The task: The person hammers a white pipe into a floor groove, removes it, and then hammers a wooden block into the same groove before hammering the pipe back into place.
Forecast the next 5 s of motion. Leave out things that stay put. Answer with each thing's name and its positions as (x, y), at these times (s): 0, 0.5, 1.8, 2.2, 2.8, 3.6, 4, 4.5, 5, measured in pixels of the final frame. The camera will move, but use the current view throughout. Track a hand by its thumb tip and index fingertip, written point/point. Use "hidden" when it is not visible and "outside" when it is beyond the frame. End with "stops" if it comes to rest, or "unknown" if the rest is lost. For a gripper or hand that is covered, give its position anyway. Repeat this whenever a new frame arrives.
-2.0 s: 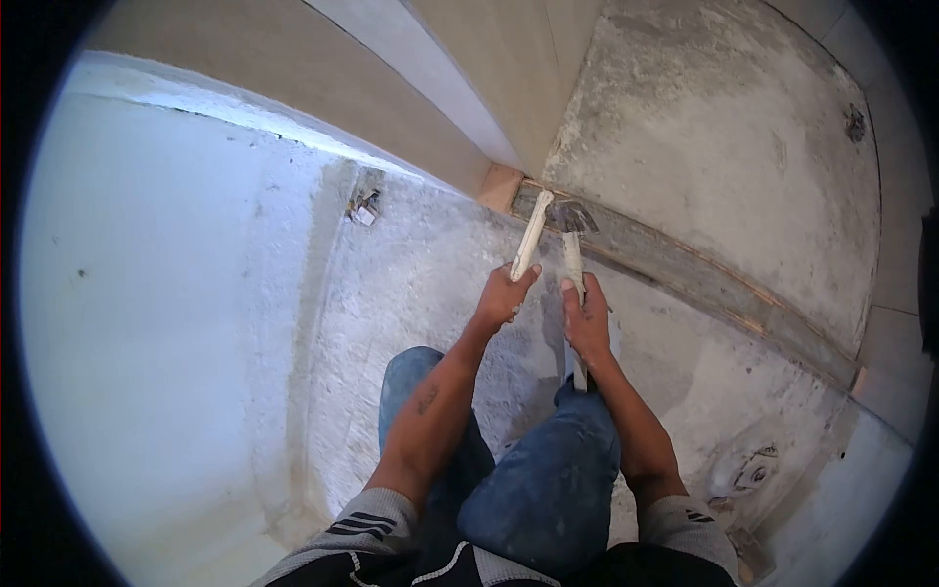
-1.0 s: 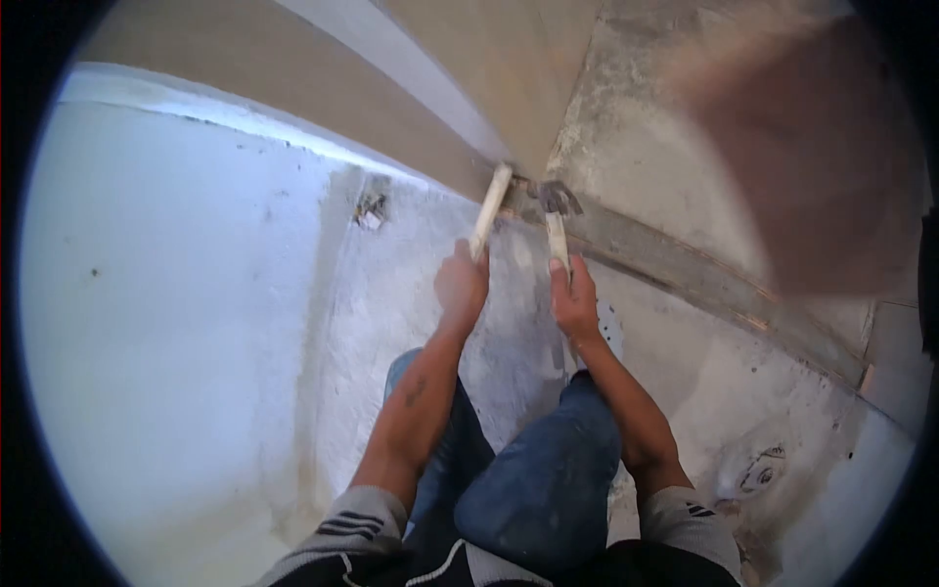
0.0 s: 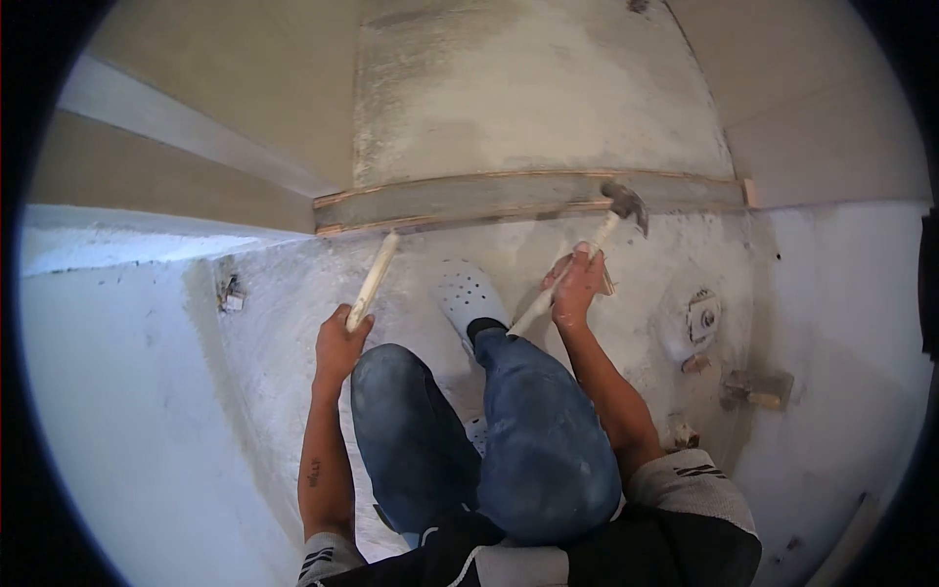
white pipe tool: (373, 280) (383, 319) (383, 319) (464, 287) (701, 277) (707, 253) (707, 253) (708, 243) (738, 215)
claw hammer with white handle: (584, 258) (649, 397) hidden hidden (631, 422) (630, 422) (626, 425) (621, 435) (691, 370)
small orange block: (605, 282) (605, 282) (605, 282) (605, 282) (605, 282) (668, 343) (657, 385) stops
left hand: (371, 319)/(356, 322) (384, 348)/(372, 348) (393, 353)/(367, 336) (442, 323)/(429, 312) (687, 296)/(684, 280) (707, 352)/(707, 321) (682, 303)/(682, 273) (683, 266)/(678, 258) (733, 221)/(725, 237)
right hand: (583, 245)/(578, 256) (643, 398)/(639, 404) (641, 462)/(643, 459) (628, 436)/(628, 432) (627, 437)/(627, 434) (627, 437)/(627, 435) (624, 437)/(626, 434) (618, 443)/(619, 450) (691, 372)/(681, 381)

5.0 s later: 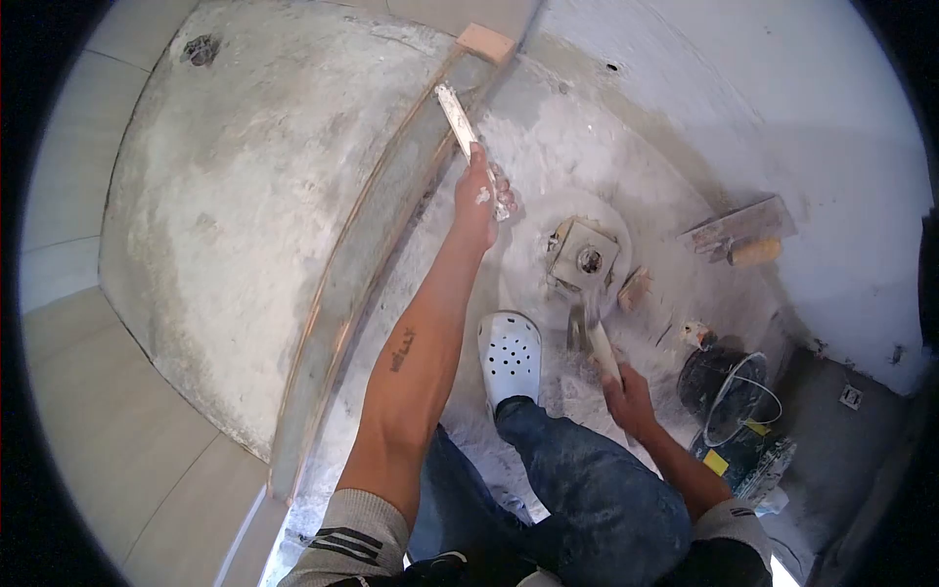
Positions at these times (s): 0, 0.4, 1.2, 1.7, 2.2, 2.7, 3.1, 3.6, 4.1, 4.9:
white pipe tool: (467, 139) (445, 99) (461, 92) (450, 81) (464, 94) (464, 94) (453, 84) stops
claw hammer with white handle: (607, 361) (530, 171) (477, 109) (401, 143) (436, 107) (431, 127) (416, 115) (403, 113) (451, 77) (456, 42)
left hand: (477, 144)/(495, 171) (460, 107)/(479, 134) (498, 120)/(506, 117) (469, 126)/(492, 123) (500, 129)/(508, 142) (495, 121)/(511, 145) (486, 120)/(501, 125) (466, 125)/(490, 115) (482, 102)/(504, 123) (478, 103)/(510, 119)
right hand: (604, 376)/(605, 379) (533, 192)/(544, 194) (482, 128)/(501, 121) (420, 142)/(438, 132) (437, 118)/(457, 116) (441, 139)/(462, 137) (418, 128)/(441, 122) (416, 123)/(433, 108) (467, 64)/(473, 86) (449, 45)/(456, 75)

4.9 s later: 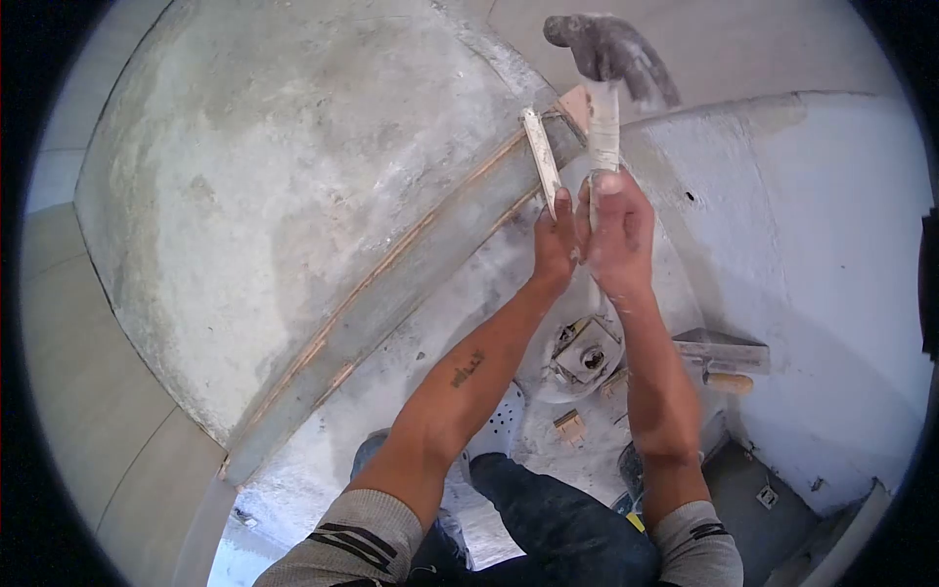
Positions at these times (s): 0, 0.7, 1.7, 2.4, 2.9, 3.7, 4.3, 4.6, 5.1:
white pipe tool: (544, 163) (541, 160) (584, 199) (535, 148) (533, 138) (541, 131) (550, 157) (552, 163) (557, 165)
claw hammer with white handle: (603, 164) (579, 149) (646, 262) (578, 310) (580, 287) (591, 244) (620, 268) (625, 285) (601, 267)
left hand: (562, 193)/(582, 215) (558, 188)/(580, 221) (572, 242)/(552, 238) (501, 144)/(498, 116) (498, 116)/(511, 96) (499, 111)/(509, 87) (530, 168)/(491, 139) (533, 173)/(491, 150) (536, 177)/(500, 155)
right hand: (601, 172)/(582, 197) (579, 149)/(569, 186) (646, 268)/(622, 283) (574, 323)/(587, 309) (583, 291)/(599, 278) (584, 261)/(600, 259) (624, 271)/(606, 295) (622, 278)/(592, 292) (617, 263)/(584, 284)

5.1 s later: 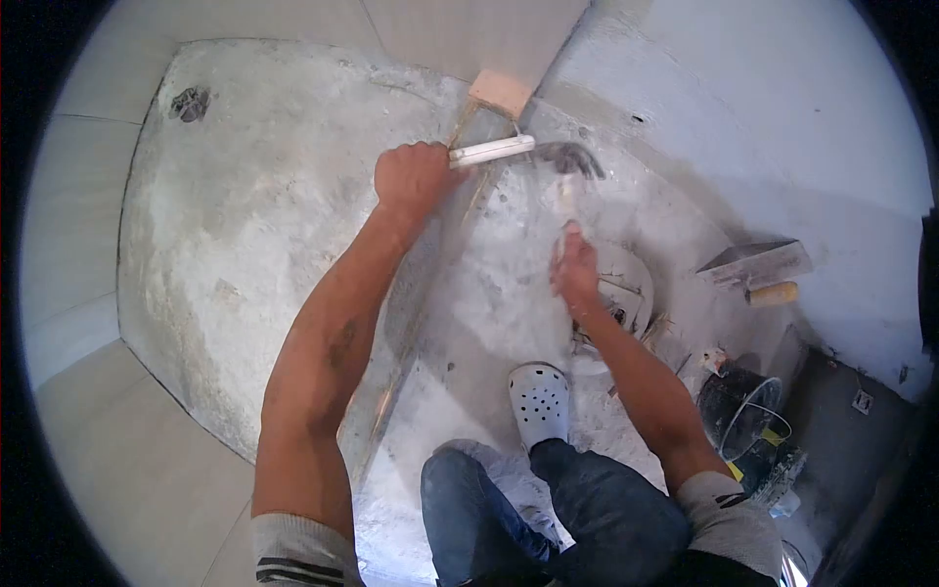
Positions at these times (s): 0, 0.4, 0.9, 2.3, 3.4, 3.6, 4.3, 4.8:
white pipe tool: (484, 153) (482, 153) (481, 157) (452, 158) (436, 120) (432, 115) (438, 108) (438, 108)
claw hammer with white handle: (569, 227) (560, 225) (563, 234) (569, 267) (511, 251) (511, 243) (504, 216) (525, 185)
left hand: (468, 172)/(431, 168) (468, 177)/(433, 173) (471, 176)/(433, 172) (443, 182)/(401, 182) (419, 129)/(394, 111) (418, 120)/(396, 96) stops
right hand: (581, 217)/(561, 250) (573, 228)/(552, 262) (569, 223)/(554, 262) (582, 268)/(553, 300) (515, 263)/(534, 244) (513, 256)/(535, 232) (510, 219)/(528, 202) (522, 207)/(548, 198)

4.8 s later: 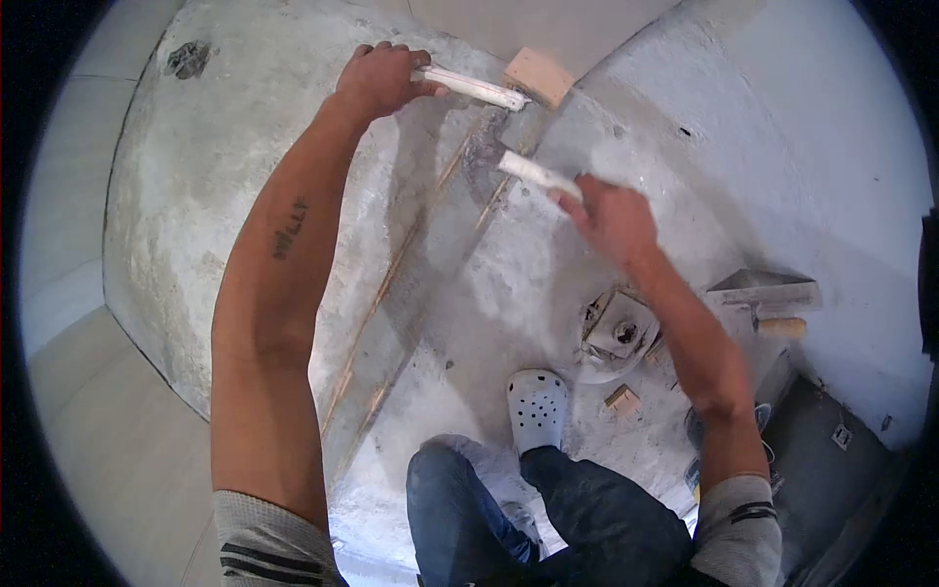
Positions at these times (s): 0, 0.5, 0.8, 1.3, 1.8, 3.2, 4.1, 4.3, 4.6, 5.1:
white pipe tool: (468, 85) (471, 86) (474, 85) (500, 93) (484, 90) (472, 42) (530, 127) (518, 123) (502, 114) (466, 106)
claw hammer with white handle: (558, 185) (562, 221) (594, 209) (586, 224) (608, 272) (571, 293) stops
left hand: (443, 95)/(424, 64) (445, 90)/(423, 59) (452, 103)/(412, 71) (480, 97)/(453, 78) (456, 97)/(430, 74) (521, 79)/(513, 77) (495, 145)/(488, 139) (478, 132)/(465, 121) (457, 120)/(453, 108) (388, 114)/(391, 80)
right hand: (552, 210)/(580, 203) (560, 231)/(580, 233) (596, 211)/(579, 245) (592, 223)/(573, 259) (617, 273)/(592, 300) (574, 296)/(564, 323) stops

